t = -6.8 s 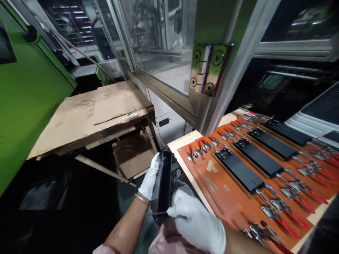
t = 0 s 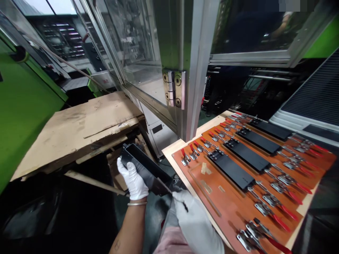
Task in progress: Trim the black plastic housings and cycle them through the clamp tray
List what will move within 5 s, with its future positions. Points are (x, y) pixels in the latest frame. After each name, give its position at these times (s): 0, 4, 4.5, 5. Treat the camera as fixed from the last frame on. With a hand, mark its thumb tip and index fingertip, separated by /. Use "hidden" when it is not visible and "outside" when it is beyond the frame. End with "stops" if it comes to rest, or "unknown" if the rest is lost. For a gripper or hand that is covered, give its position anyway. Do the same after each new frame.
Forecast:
black plastic housing: (148, 169) (150, 195) (149, 191) (149, 188)
thin metal hand file: (171, 192) (149, 178) (153, 174) (152, 174)
left hand: (127, 162)/(119, 157) (145, 184)/(150, 184) (143, 181)/(144, 178) (143, 181)/(143, 177)
right hand: (180, 196)/(174, 194) (152, 181)/(152, 188) stops

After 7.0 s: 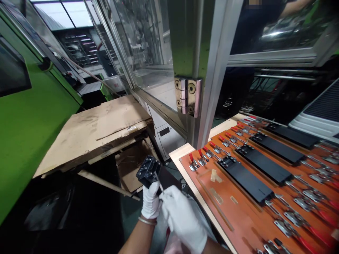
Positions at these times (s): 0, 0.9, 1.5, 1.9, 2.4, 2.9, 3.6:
black plastic housing: (154, 182) (162, 191) (163, 191) (165, 194) stops
thin metal hand file: (161, 187) (167, 184) (167, 182) (173, 176) (169, 182) (179, 173) (166, 179)
left hand: (157, 180)/(152, 171) (155, 187)/(156, 182) (157, 188)/(158, 184) (157, 189)/(159, 184) (161, 190)/(162, 186) stops
right hand: (161, 194)/(162, 205) (174, 185)/(170, 191) (174, 182)/(171, 189) (177, 183)/(173, 190) (176, 183)/(175, 191) (179, 178)/(175, 187) (175, 180)/(171, 187)

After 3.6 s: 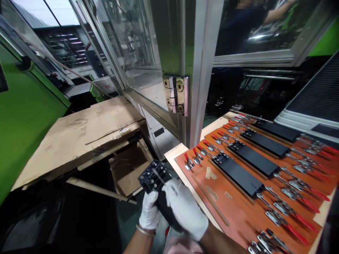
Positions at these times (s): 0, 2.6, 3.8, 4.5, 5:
black plastic housing: (162, 195) (154, 191) (142, 185) stops
thin metal hand file: (162, 181) (171, 183) (177, 199) (180, 198) (173, 210)
left hand: (157, 192)/(157, 187) (134, 182)/(147, 175) (115, 183)/(131, 159) (115, 183)/(126, 160) (118, 181)/(128, 158)
right hand: (170, 181)/(166, 189) (177, 187)/(171, 196) (186, 203)/(178, 204) (185, 200)/(178, 197) (183, 215)/(176, 212)

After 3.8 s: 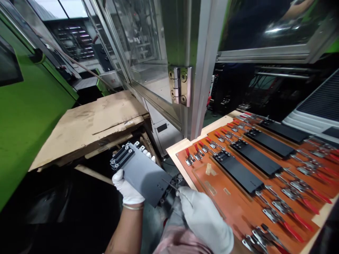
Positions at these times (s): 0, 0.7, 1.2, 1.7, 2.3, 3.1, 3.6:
black plastic housing: (143, 174) (142, 174) (143, 172) (144, 171) (150, 182) (153, 180) (152, 180)
thin metal hand file: (176, 189) (178, 187) (171, 198) (169, 201) (175, 205) (176, 189) (176, 189)
left hand: (119, 170)/(134, 150) (119, 170)/(130, 150) (121, 168)/(132, 149) (120, 165)/(135, 147) (132, 162)/(156, 156) (142, 160)/(161, 158) (141, 161)/(160, 160)
right hand: (184, 192)/(177, 193) (183, 190)/(177, 187) (180, 203)/(174, 200) (182, 204)/(174, 198) (184, 206)/(173, 209) (185, 206)/(177, 216) (184, 205)/(176, 214)

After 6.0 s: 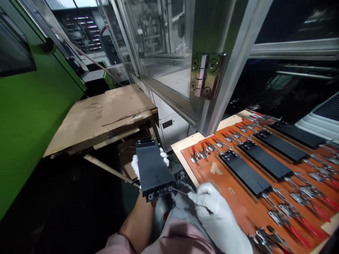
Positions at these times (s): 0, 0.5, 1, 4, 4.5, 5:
black plastic housing: (154, 169) (142, 167) (141, 165) (164, 193) (178, 190) (176, 186)
thin metal hand file: (186, 195) (185, 198) (184, 198) (187, 202) (201, 207) (216, 212)
left hand: (134, 154)/(156, 146) (120, 161)/(142, 140) (120, 160)/(139, 137) (139, 150)/(160, 152) (131, 163)/(159, 141) (147, 156)/(171, 150)
right hand: (197, 197)/(186, 199) (188, 203)/(183, 204) (188, 206)/(182, 211) (178, 228)/(170, 224) (185, 228)/(187, 202) (191, 214)/(190, 189)

